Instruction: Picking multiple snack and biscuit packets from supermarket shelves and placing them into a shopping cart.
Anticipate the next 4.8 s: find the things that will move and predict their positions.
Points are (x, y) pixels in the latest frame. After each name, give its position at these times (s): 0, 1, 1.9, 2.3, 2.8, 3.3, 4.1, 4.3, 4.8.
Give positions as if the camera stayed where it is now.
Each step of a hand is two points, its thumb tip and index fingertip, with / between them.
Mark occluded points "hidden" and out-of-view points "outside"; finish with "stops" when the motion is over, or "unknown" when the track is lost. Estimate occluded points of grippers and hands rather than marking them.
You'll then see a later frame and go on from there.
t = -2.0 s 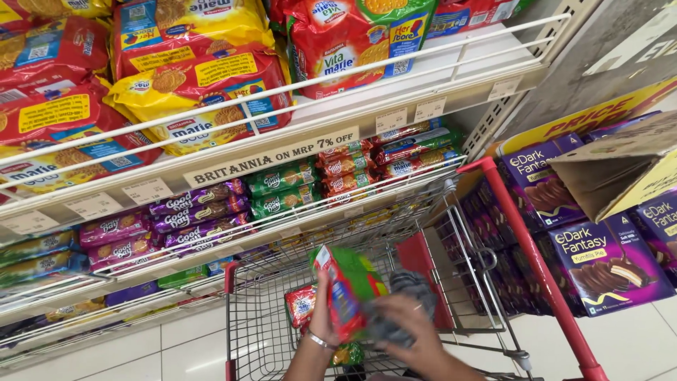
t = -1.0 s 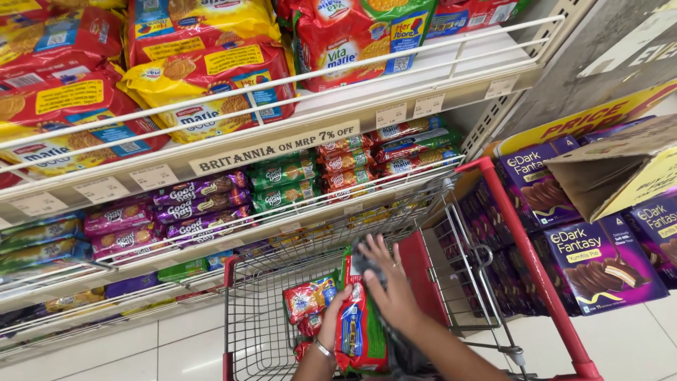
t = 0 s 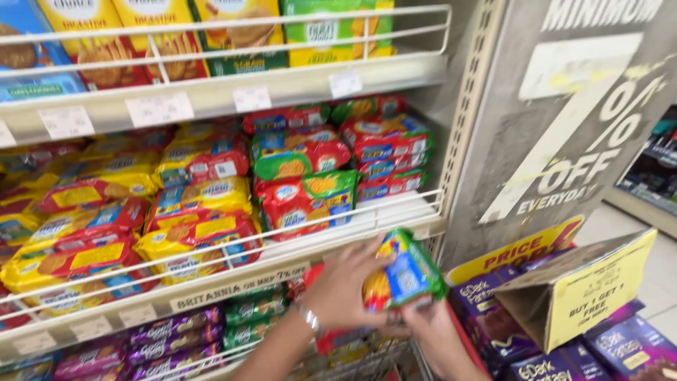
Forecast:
red-green Vita Marie biscuit packet: (376, 284) (388, 118) hidden hidden hidden hidden (400, 131) stops
left hand: (389, 318)/(389, 258) (379, 165)/(371, 135) outside outside outside outside outside outside outside
right hand: (408, 310)/(416, 274) (412, 131)/(424, 114) outside outside outside outside outside outside outside

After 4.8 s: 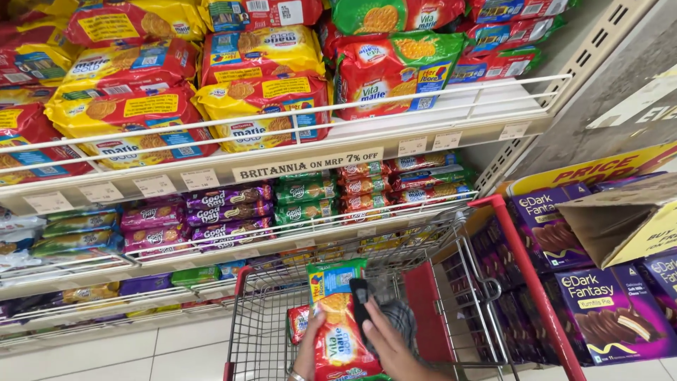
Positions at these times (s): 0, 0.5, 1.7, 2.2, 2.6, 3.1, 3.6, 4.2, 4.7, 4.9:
dark grey plaid cloth: (389, 320) (414, 295) (506, 167) (494, 169) (447, 273) (377, 349) (376, 349) (368, 285) (376, 315) (358, 305)
red-green Vita Marie biscuit packet: (344, 323) (365, 311) (480, 61) (488, 68) (501, 77) stops
red-green Vita Marie biscuit packet: (300, 323) (300, 323) (300, 323) (300, 323) (300, 323) (300, 323) (332, 316) (335, 304) (353, 314) (360, 309)
left hand: (315, 312)/(338, 304) (369, 323)/(352, 263) (460, 78)/(456, 44) (459, 98)/(464, 66) (358, 283)/(348, 261) (305, 342)/(287, 342) (322, 316)/(310, 333) (311, 315)/(320, 310) (330, 320)/(333, 313) (325, 321)/(336, 316)
right hand: (370, 323)/(369, 299) (414, 277)/(416, 241) (526, 62)/(559, 48) (498, 100)/(519, 72) (384, 302)/(383, 297) (354, 318)/(360, 313) (359, 297)/(356, 305) (349, 270)/(346, 256) (364, 292)/(361, 279) (360, 317)/(361, 307)

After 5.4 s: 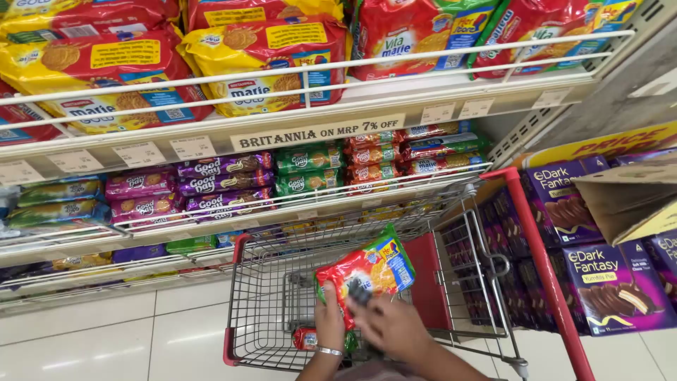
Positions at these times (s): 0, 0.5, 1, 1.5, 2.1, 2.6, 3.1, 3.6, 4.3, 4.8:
dark grey plaid cloth: (360, 296) (421, 298) (369, 304) (401, 290) (415, 240) (476, 144) (439, 95) (424, 180) (389, 311) (387, 307)
red-green Vita Marie biscuit packet: (365, 275) (396, 284) (367, 296) (343, 288) (435, 177) outside outside outside hidden hidden
red-green Vita Marie biscuit packet: (312, 340) (312, 340) (312, 340) hidden hidden hidden hidden hidden (334, 329) (345, 298)
left hand: (326, 286)/(344, 287) (371, 332)/(353, 282) (333, 271)/(368, 272) (318, 258)/(352, 256) (381, 216)/(326, 148) outside outside (367, 166)/(361, 128) (309, 320)/(298, 324) (336, 323)/(325, 297)
right hand: (362, 318)/(353, 296) (457, 260)/(424, 255) (375, 319)/(370, 295) (377, 333)/(374, 302) (455, 209)/(467, 190) outside outside (417, 144)/(417, 141) (360, 335)/(372, 318) (374, 305)/(383, 309)

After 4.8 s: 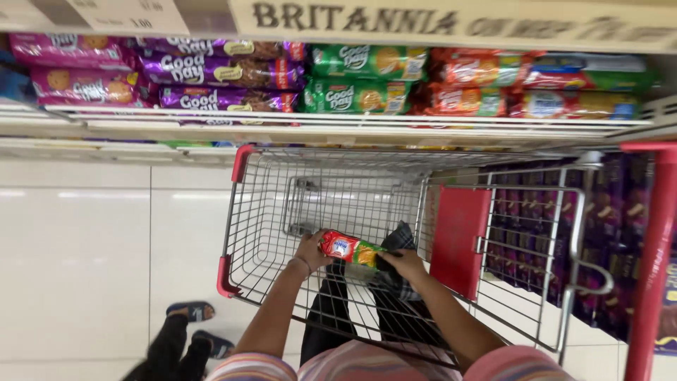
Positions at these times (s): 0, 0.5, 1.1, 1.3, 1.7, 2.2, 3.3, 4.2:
dark grey plaid cloth: (394, 259) (424, 273) (411, 309) (428, 311) (389, 347) (418, 340) (433, 274) (410, 330)
red-green Vita Marie biscuit packet: (351, 250) (369, 279) (377, 340) (375, 317) (371, 288) (368, 291) (388, 292) (390, 278)
left hand: (333, 262)/(326, 231) (358, 309)/(328, 268) (376, 366)/(353, 328) (366, 341)/(337, 304) (321, 291)/(328, 278) (300, 292)/(340, 281) (356, 324)/(368, 303) (366, 346)/(357, 285)
right hand: (380, 256)/(388, 258) (438, 242)/(442, 231) (404, 288)/(404, 272) (383, 325)/(379, 307) (367, 355)/(366, 329) (371, 352)/(364, 326) (440, 275)/(430, 252) (451, 284)/(418, 260)

